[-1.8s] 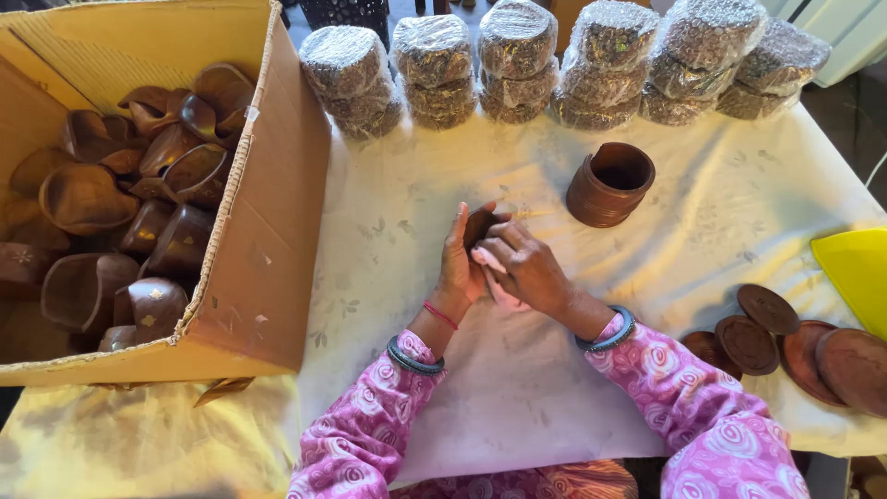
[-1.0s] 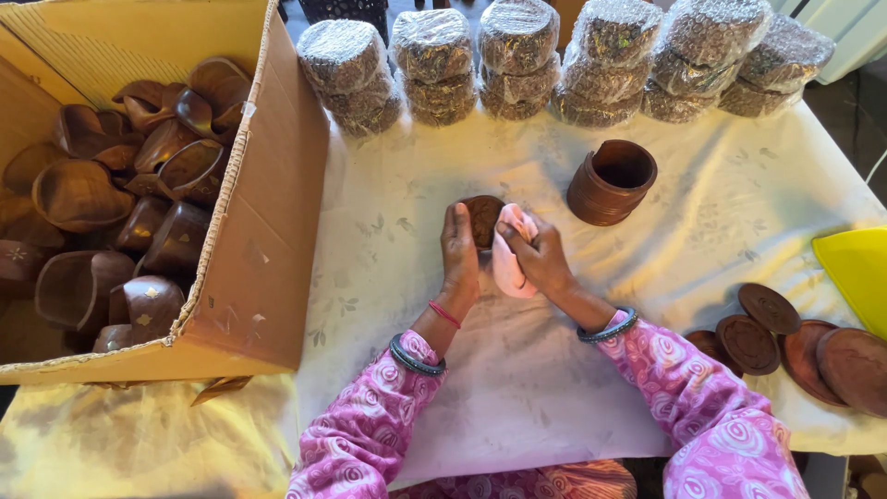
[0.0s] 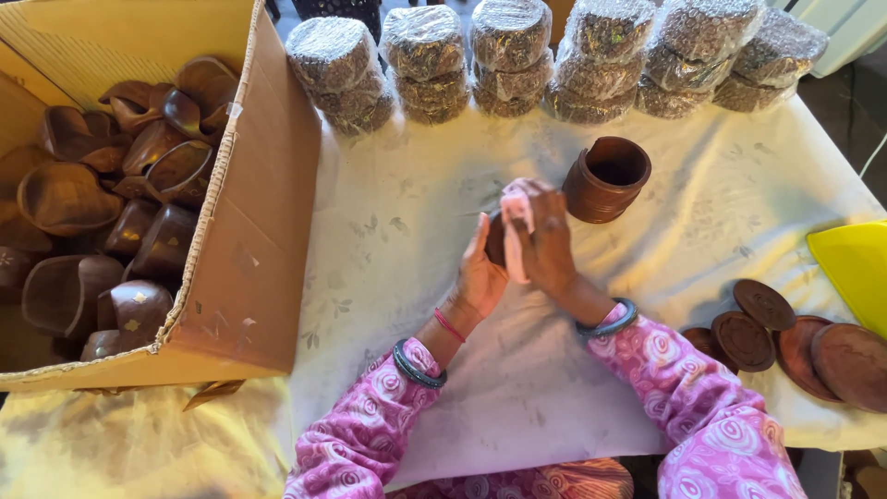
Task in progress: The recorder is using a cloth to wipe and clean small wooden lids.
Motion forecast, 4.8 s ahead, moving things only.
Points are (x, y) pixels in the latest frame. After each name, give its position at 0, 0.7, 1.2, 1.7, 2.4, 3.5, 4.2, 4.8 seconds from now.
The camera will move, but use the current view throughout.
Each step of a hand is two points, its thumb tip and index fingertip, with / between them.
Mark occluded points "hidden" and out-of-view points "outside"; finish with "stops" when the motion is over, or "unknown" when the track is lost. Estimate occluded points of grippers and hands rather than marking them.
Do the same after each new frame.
pink cloth: (517, 225) (499, 258) (489, 274) (514, 252) (483, 272) (566, 292) stops
small round wooden lid: (498, 240) (480, 234) hidden hidden (461, 209) (612, 161) hidden hidden
small round wooden lid: (741, 340) (741, 340) (741, 340) (741, 340) (741, 340) (741, 340) (741, 340) (735, 320)
left hand: (480, 217)/(509, 208) (458, 204)/(478, 219) (475, 210)/(507, 194) (496, 221)/(523, 220) (438, 205)/(448, 178) (514, 232)/(517, 214) (515, 233)/(520, 219) (511, 227)/(520, 216)
right hand: (511, 212)/(519, 184) (491, 231)/(496, 218) (480, 260)/(475, 218) (509, 223)/(506, 188) (477, 260)/(494, 204) (626, 157)/(634, 150) (740, 260)/(746, 228) (726, 358)/(710, 285)

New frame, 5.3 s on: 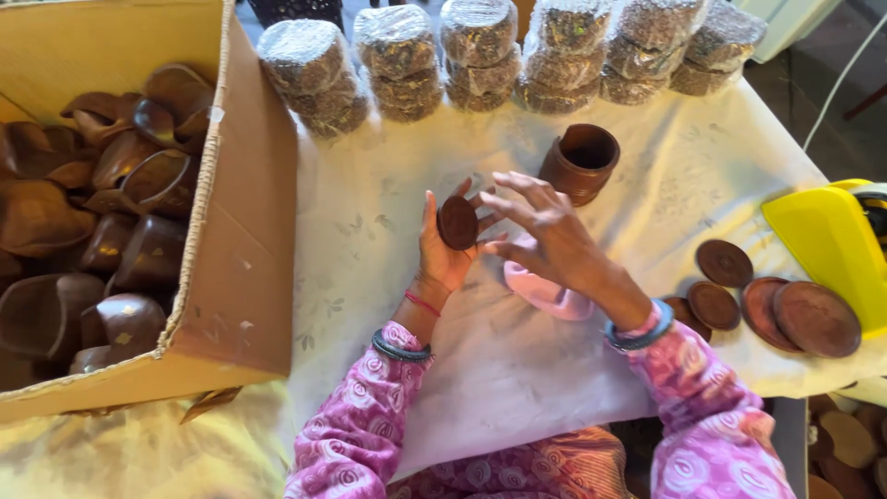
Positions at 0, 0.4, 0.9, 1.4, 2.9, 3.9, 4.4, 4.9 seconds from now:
pink cloth: (543, 288) (528, 276) (463, 215) (466, 221) (456, 229) (476, 220) (496, 197) (484, 196)
small round wooden lid: (457, 222) (454, 223) (448, 226) (453, 227) hidden (450, 205) (480, 227) hidden
left hand: (426, 194)/(473, 177) (427, 194)/(462, 178) (427, 192)/(455, 179) (436, 192)/(460, 177) (425, 196)/(467, 183) (420, 196)/(448, 180) (456, 204)/(498, 194) (464, 209)/(487, 229)
right hand: (489, 255)/(486, 196) (525, 285)/(513, 246) (464, 227)/(460, 195) (467, 236)/(467, 210) (457, 250)/(449, 219) (469, 234)/(471, 203) (487, 195)/(499, 174) (482, 213)/(478, 184)

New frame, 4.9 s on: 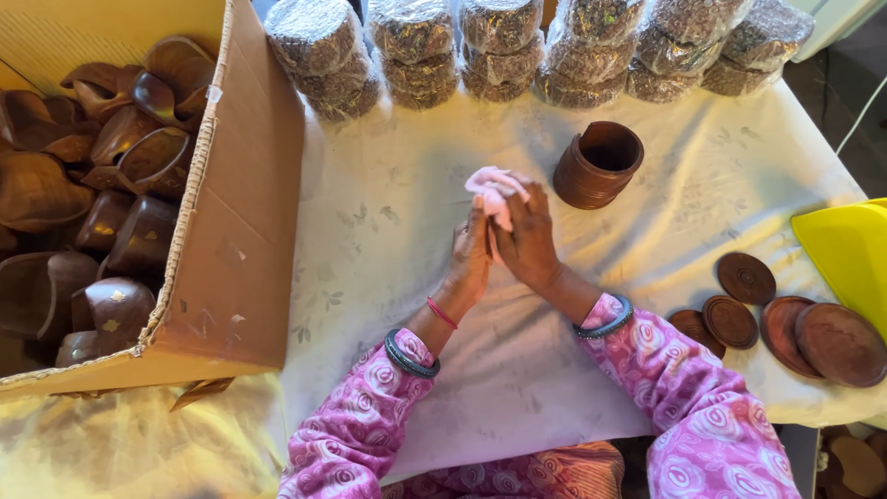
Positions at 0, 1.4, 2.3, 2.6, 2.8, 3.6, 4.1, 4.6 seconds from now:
pink cloth: (496, 193) (503, 194) (486, 254) (516, 217) (523, 203) (527, 186) (490, 195) (488, 202)
small round wooden lid: hidden (487, 235) (461, 194) (471, 198) (482, 200) (475, 205) (472, 217) (487, 214)
left hand: (474, 204)/(497, 225) (463, 203)/(503, 190) (427, 188)/(447, 197) (463, 185)/(447, 155) (472, 191)/(473, 185) (465, 195)/(467, 186) (451, 196)/(481, 184) (467, 196)/(500, 202)
right hand: (493, 211)/(491, 180) (494, 200)/(490, 176) (479, 221)/(477, 226) (498, 207)/(508, 198) (502, 186)/(500, 175) (521, 195)/(515, 169) (485, 209)/(488, 164) (486, 226)/(485, 175)

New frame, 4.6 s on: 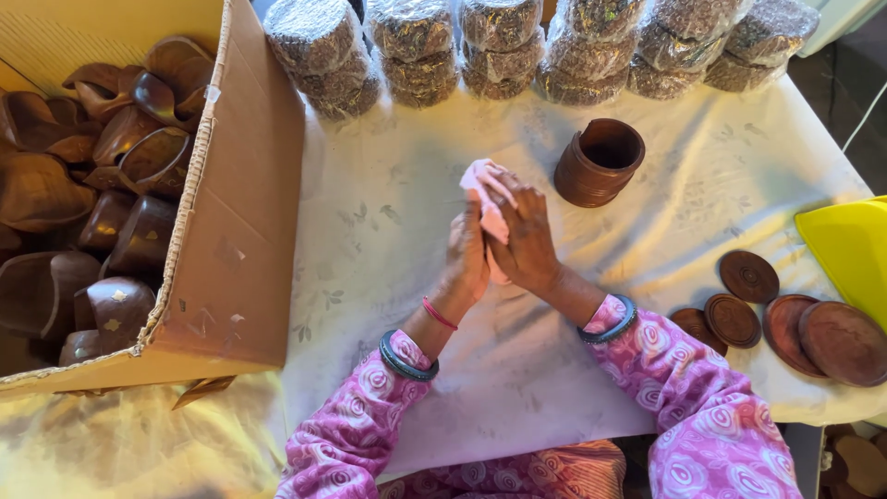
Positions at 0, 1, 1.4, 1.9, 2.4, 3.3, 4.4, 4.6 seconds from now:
pink cloth: (486, 202) (547, 185) (533, 203) (520, 281) stops
small round wooden lid: (487, 214) (520, 207) (499, 183) (477, 162) (597, 121) hidden hidden hidden
small round wooden lid: (732, 320) (732, 320) (732, 320) (732, 320) (732, 320) (732, 320) (715, 312) (713, 311)
left hand: (467, 196)/(500, 201) (507, 211)/(505, 214) (487, 202)/(490, 202) (460, 183)/(463, 189) (506, 224)/(498, 211) (510, 229)/(506, 218) stops
right hand: (486, 226)/(484, 175) (533, 159)/(532, 162) (515, 190)/(519, 208) (519, 184)/(519, 163) (597, 122)/(614, 89) (609, 139)/(615, 112) (696, 302)/(715, 276) (705, 317)/(708, 295)

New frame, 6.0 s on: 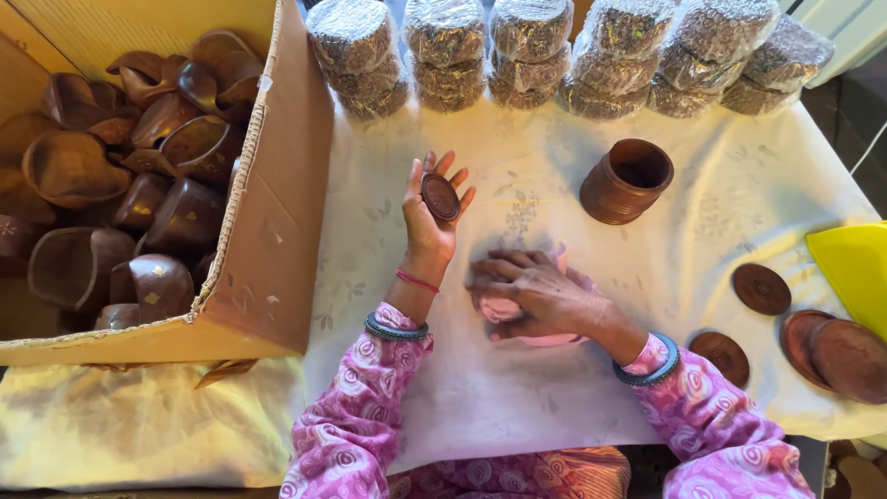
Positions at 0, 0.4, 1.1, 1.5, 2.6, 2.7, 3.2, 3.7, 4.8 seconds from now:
pink cloth: (534, 299) (524, 261) (532, 278) (534, 283) (527, 266) (531, 270) (531, 278) (530, 271) (510, 231)
small round wooden lid: (439, 197) hidden hidden hidden hidden hidden hidden (512, 206) hidden
left hand: (415, 164)/(434, 150) (489, 191)/(528, 179) (503, 200)/(531, 188) (506, 205)/(543, 204) (489, 196)/(537, 189) (499, 200)/(541, 196) (509, 203)/(543, 198) (497, 196)/(512, 190) (495, 206)/(533, 212)
right hand: (498, 341)/(467, 288) (536, 242)/(531, 200) (530, 218)/(531, 180) (525, 225)/(523, 191) (509, 247)/(505, 206) (522, 227)/(523, 189) (520, 230)/(523, 188) (533, 218)/(543, 193) (513, 262)/(505, 214)

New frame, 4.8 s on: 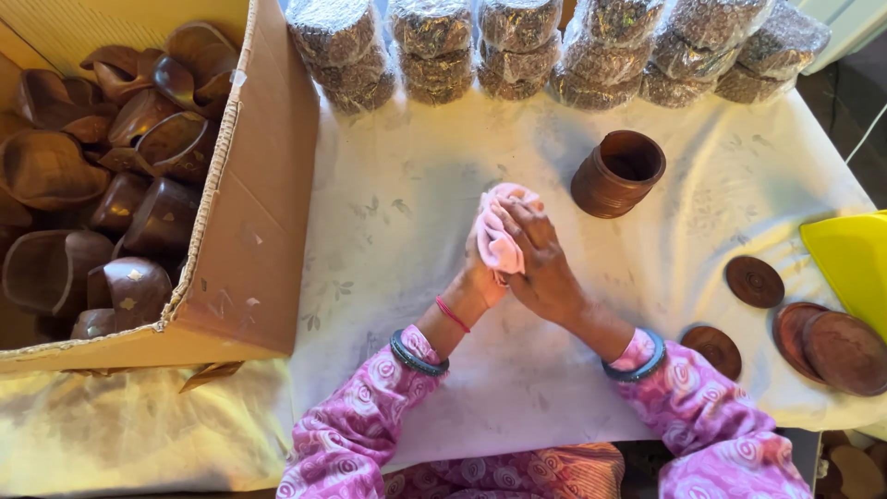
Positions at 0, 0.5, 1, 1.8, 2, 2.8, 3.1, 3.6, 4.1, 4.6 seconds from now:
pink cloth: (500, 230) (503, 230) (535, 225) (540, 229) (551, 218) (518, 219) (486, 242) (488, 235) (508, 255) (541, 219)
small round wooden lid: hidden (486, 202) (518, 221) (518, 195) (520, 193) (500, 230) (479, 217) (483, 215) (488, 212) (521, 201)
left hand: (487, 204)/(525, 209) (458, 193)/(498, 187) (509, 203)/(512, 211) (503, 195)/(501, 193) (508, 201)/(507, 199) (475, 195)/(506, 174) (460, 194)/(494, 179) (466, 199)/(503, 190) (469, 191)/(478, 179) (497, 204)/(503, 205)
right hand: (504, 261)/(495, 213) (495, 267)/(490, 217) (541, 204)/(520, 220) (537, 208)/(531, 209) (544, 202)/(541, 204) (514, 218)/(518, 184) (492, 258)/(483, 212) (496, 252)/(487, 208) (513, 224)/(495, 223) (556, 196)/(549, 199)

